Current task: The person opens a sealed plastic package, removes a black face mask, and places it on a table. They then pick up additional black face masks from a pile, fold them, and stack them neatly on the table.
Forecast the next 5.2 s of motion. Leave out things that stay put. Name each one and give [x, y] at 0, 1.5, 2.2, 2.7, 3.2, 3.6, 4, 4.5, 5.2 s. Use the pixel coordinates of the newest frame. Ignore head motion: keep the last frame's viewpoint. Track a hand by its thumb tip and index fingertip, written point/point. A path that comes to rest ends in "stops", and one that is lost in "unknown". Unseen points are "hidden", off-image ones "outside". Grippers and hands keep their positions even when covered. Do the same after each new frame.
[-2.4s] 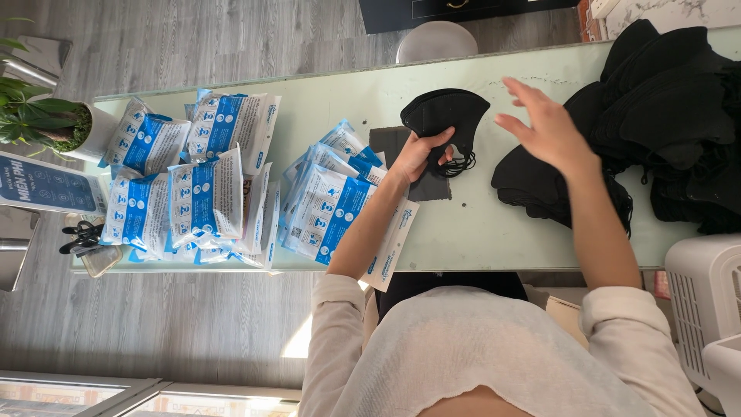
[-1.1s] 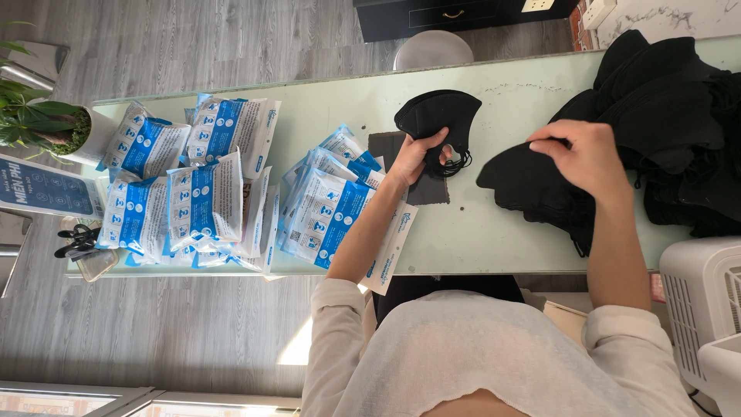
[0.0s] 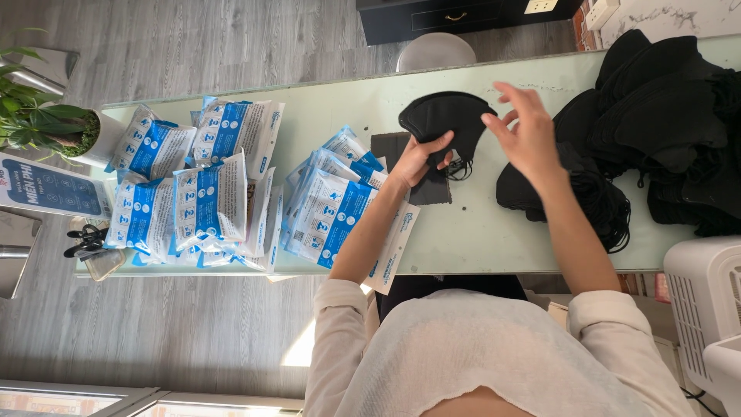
black face mask: [527, 188] [499, 165] [451, 117] hidden hidden hidden hidden hidden hidden
black face mask: hidden hidden hidden hidden [533, 174] [533, 174] [533, 174] [527, 174] [459, 117]
left hand: [452, 135]/[447, 111] [448, 131]/[444, 112] [391, 108]/[459, 114] [453, 137]/[452, 116] [458, 133]/[459, 132] [456, 133]/[457, 131] [456, 136]/[453, 116] [453, 134]/[451, 115] [414, 110]/[469, 119]
right hand: [485, 112]/[496, 87] [513, 139]/[512, 132] [489, 91]/[484, 89] [473, 106]/[477, 92] [544, 146]/[549, 120] [538, 156]/[540, 134] [534, 155]/[532, 140] [541, 147]/[541, 141] [492, 99]/[494, 94]

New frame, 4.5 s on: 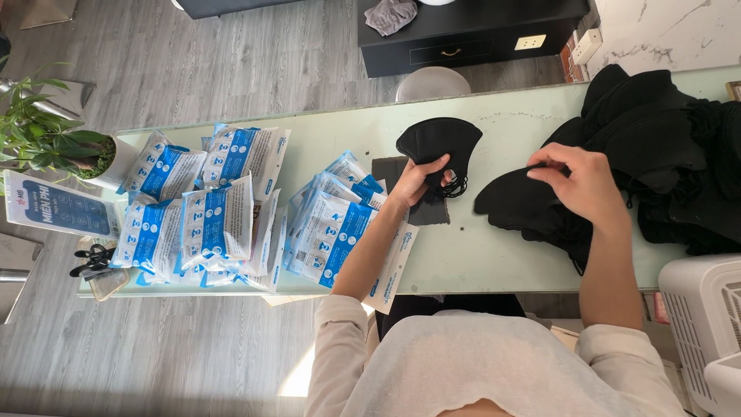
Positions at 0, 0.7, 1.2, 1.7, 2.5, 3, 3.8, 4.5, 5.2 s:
stack of black face masks: [440, 144] [447, 143] [447, 145] [445, 145] [445, 137] [436, 125] stops
black face mask: [516, 197] [451, 144] [450, 144] hidden hidden hidden hidden hidden hidden
black face mask: hidden hidden hidden [519, 201] [525, 197] [526, 203] [523, 206] [504, 169] [503, 158]
left hand: [448, 160]/[445, 143] [410, 138]/[461, 146] [451, 160]/[457, 146] [451, 166]/[449, 144] [456, 154]/[452, 155] [444, 143]/[440, 122] stops
right hand: [529, 172]/[529, 166] [482, 128]/[484, 123] [481, 126]/[477, 115] [499, 135]/[503, 112] [537, 180]/[538, 166] [534, 183]/[531, 173] [526, 178]/[525, 177] [505, 136]/[506, 137] [502, 144]/[506, 135]

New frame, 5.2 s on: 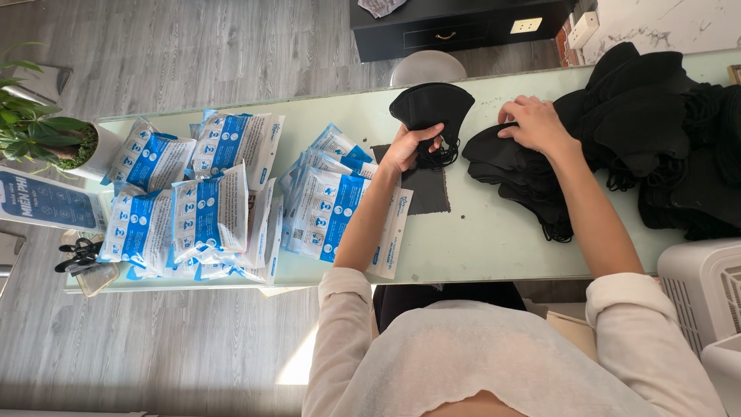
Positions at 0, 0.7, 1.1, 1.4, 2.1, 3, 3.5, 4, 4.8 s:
black face mask: [500, 148] [506, 118] [435, 105] [426, 108] hidden hidden hidden hidden hidden
black face mask: hidden hidden hidden hidden [501, 149] [501, 152] [504, 141] [452, 128] [438, 109]
left hand: [442, 129]/[433, 107] [436, 120]/[432, 122] [390, 101]/[449, 110] [438, 123]/[436, 123] [435, 125]/[429, 107] [435, 127]/[428, 108] [435, 127]/[429, 109] [428, 118]/[434, 108] [440, 125]/[446, 125]
right hand: [499, 134]/[503, 124] [523, 87]/[515, 75] [455, 74]/[451, 73] [444, 87]/[440, 76] [505, 140]/[504, 122] [507, 129]/[509, 126] [515, 111]/[518, 110] [471, 91]/[469, 99] [465, 75]/[464, 79]

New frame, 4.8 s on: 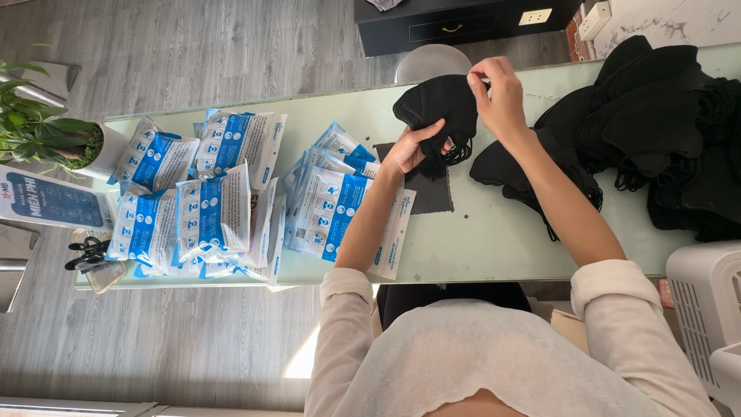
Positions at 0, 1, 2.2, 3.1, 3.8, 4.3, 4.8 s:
black face mask: hidden [508, 162] [503, 162] [507, 135] [429, 122] [444, 109] hidden
left hand: [445, 123]/[452, 122] [440, 130]/[435, 109] [442, 124]/[433, 105] [443, 117]/[437, 118] [404, 102]/[449, 110] [399, 99]/[460, 113] [448, 131]/[446, 135]
right hand: [471, 71]/[471, 76] [519, 139]/[519, 121] [511, 144]/[513, 139] [526, 102]/[530, 102] [450, 91]/[447, 95] [480, 77]/[467, 76] [454, 100]/[452, 77]

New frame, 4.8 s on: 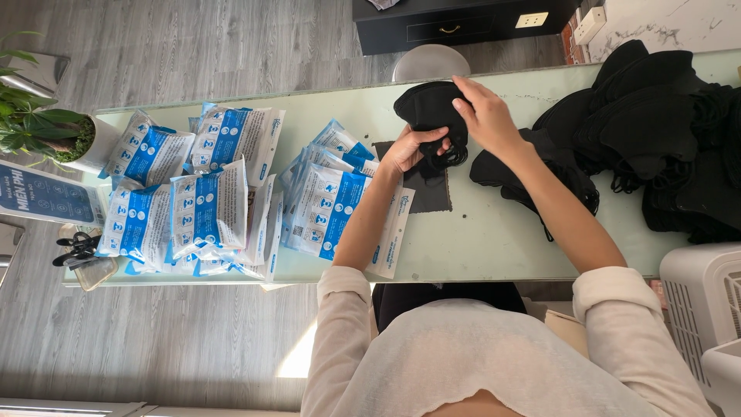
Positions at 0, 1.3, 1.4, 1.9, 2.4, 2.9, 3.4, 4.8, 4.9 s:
black face mask: hidden [501, 163] [501, 162] [502, 162] [496, 151] [432, 120] [448, 104] hidden hidden
left hand: [449, 131]/[447, 135] [440, 125]/[433, 106] [440, 125]/[433, 105] [442, 123]/[436, 105] [440, 120]/[434, 102] [427, 108]/[446, 113] [444, 118]/[450, 116] [442, 128]/[434, 107] [442, 128]/[434, 107]
right hand: [456, 100]/[454, 77] [510, 147]/[511, 135] [509, 149]/[513, 136] [509, 147]/[510, 133] [503, 138]/[503, 129] [446, 106]/[451, 98] [466, 90]/[472, 80] [512, 156]/[512, 143] [508, 156]/[511, 142]

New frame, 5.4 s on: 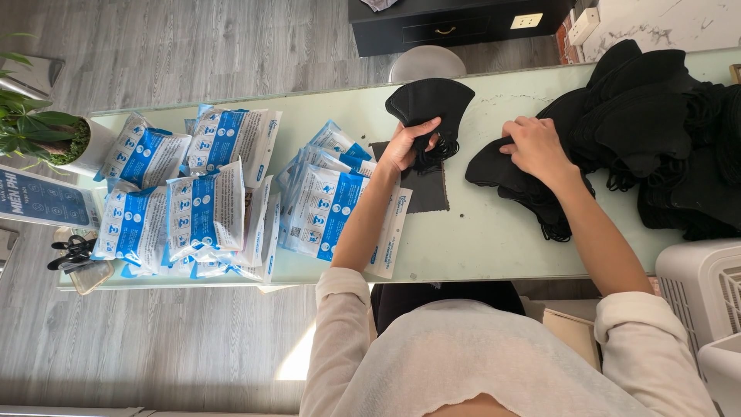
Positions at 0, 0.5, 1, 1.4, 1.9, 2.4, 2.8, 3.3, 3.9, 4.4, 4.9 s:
black face mask: [500, 163] [468, 159] [441, 123] [446, 112] [453, 110] [457, 108] [455, 106] [455, 105] hidden hidden hidden
black face mask: hidden hidden hidden hidden [501, 171] [501, 171] [504, 169] [498, 166] [442, 147] [446, 124] [447, 115]
left hand: [437, 124]/[430, 104] [438, 121]/[430, 105] [411, 99]/[450, 110] [444, 122]/[446, 125] [442, 118]/[438, 108] [444, 116]/[436, 107] [443, 115]/[435, 106] [442, 112]/[434, 105] [439, 120]/[432, 110] [404, 98]/[453, 121] [451, 128]/[458, 124]
right hand: [503, 151]/[506, 139] [469, 144]/[467, 136] [450, 101]/[453, 95] [461, 95]/[457, 79] [474, 101]/[479, 72] [502, 160]/[503, 145] [501, 161]/[503, 143] [496, 144]/[498, 135] [448, 130]/[449, 126] [464, 98]/[465, 96] [465, 94]/[468, 79]

